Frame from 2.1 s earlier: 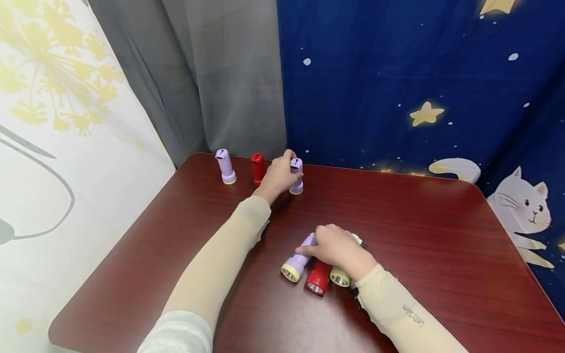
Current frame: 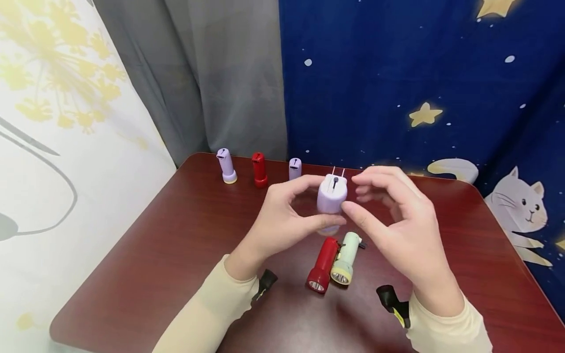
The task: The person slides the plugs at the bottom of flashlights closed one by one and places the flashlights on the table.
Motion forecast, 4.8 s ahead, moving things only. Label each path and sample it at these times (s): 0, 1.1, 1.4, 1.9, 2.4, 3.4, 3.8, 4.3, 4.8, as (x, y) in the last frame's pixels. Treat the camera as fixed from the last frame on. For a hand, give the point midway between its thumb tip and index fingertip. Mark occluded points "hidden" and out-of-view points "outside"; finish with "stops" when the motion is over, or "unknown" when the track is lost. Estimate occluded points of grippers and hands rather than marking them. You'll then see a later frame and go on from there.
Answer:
left hand: (336, 205) (330, 198) (333, 199) (336, 203) (333, 200) (329, 198) (328, 198) (333, 201) (331, 193)
right hand: (343, 199) (338, 212) (339, 213) (338, 217) (335, 216) (328, 216) (329, 212) (337, 196) (336, 190)

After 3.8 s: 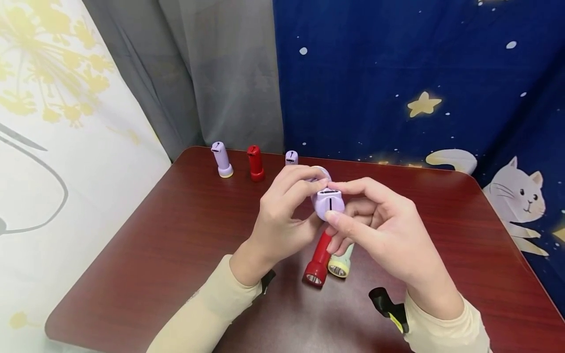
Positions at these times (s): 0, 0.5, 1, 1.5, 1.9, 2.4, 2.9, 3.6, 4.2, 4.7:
purple flashlight with yellow rim: (328, 199) (333, 191) (313, 192) (319, 196) (320, 197) (322, 197) hidden (335, 171) (333, 170) (328, 176)
left hand: (323, 193) (329, 196) (326, 188) (326, 191) (326, 193) (324, 193) (328, 191) (298, 194) (288, 201) (289, 208)
right hand: (324, 208) (333, 191) (332, 184) (331, 185) (330, 185) (327, 185) (326, 183) (327, 149) (328, 153) (326, 159)

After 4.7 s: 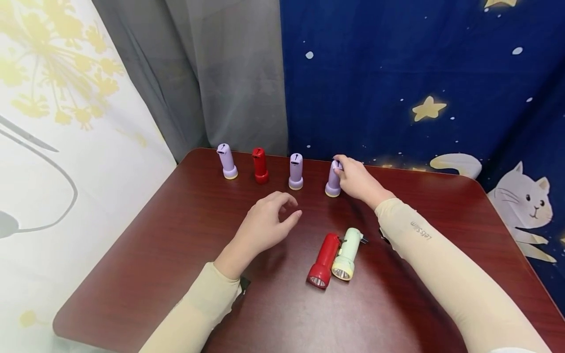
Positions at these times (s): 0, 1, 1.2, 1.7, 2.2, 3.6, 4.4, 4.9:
purple flashlight with yellow rim: (334, 178) (332, 177) (338, 163) stops
red flashlight: (324, 260) (324, 260) (324, 260) (327, 258) (328, 257) (321, 201) (332, 170) (325, 177)
left hand: (293, 210) (303, 225) (309, 246) (320, 269) (320, 272) (303, 211) (324, 170) (318, 175)
right hand: (330, 162) (331, 160) (334, 161) (336, 163) (328, 168) (328, 171) (332, 165) (322, 183)

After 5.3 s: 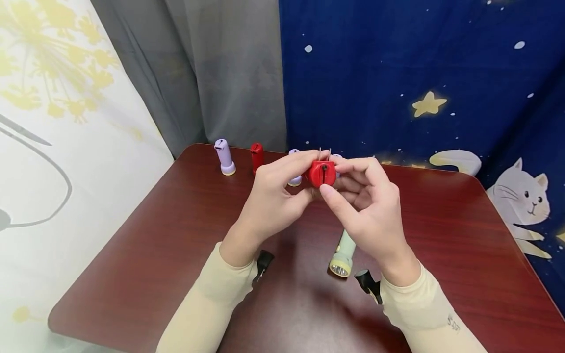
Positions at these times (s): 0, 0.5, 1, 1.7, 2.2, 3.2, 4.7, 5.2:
red flashlight: (321, 174) (328, 182) (329, 189) stops
left hand: (320, 170) (327, 176) (330, 180) stops
right hand: (327, 181) (334, 183) (340, 185) (340, 186) (338, 188) (338, 188) (335, 192) unknown

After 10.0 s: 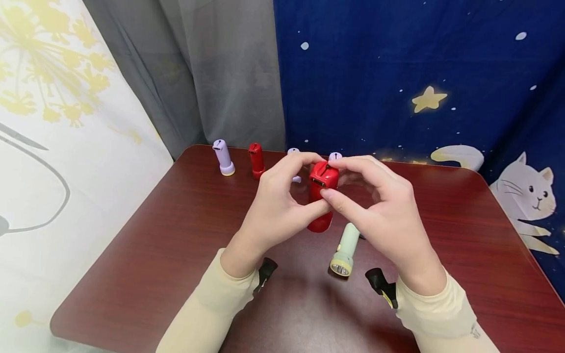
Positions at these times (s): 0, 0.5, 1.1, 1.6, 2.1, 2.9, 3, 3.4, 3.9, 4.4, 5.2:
red flashlight: (321, 193) (320, 196) (319, 196) (318, 197) (317, 197) (314, 199) (314, 199) (314, 199) (312, 198) (313, 196) (352, 180)
left hand: (324, 180) (324, 188) (319, 187) (318, 187) (318, 187) (318, 188) (319, 188) (318, 187) (317, 186) (316, 185) (310, 184)
right hand: (321, 181) (315, 188) (314, 186) (314, 186) (312, 186) (312, 190) (313, 191) (314, 189) (316, 188) (313, 183) (353, 158)

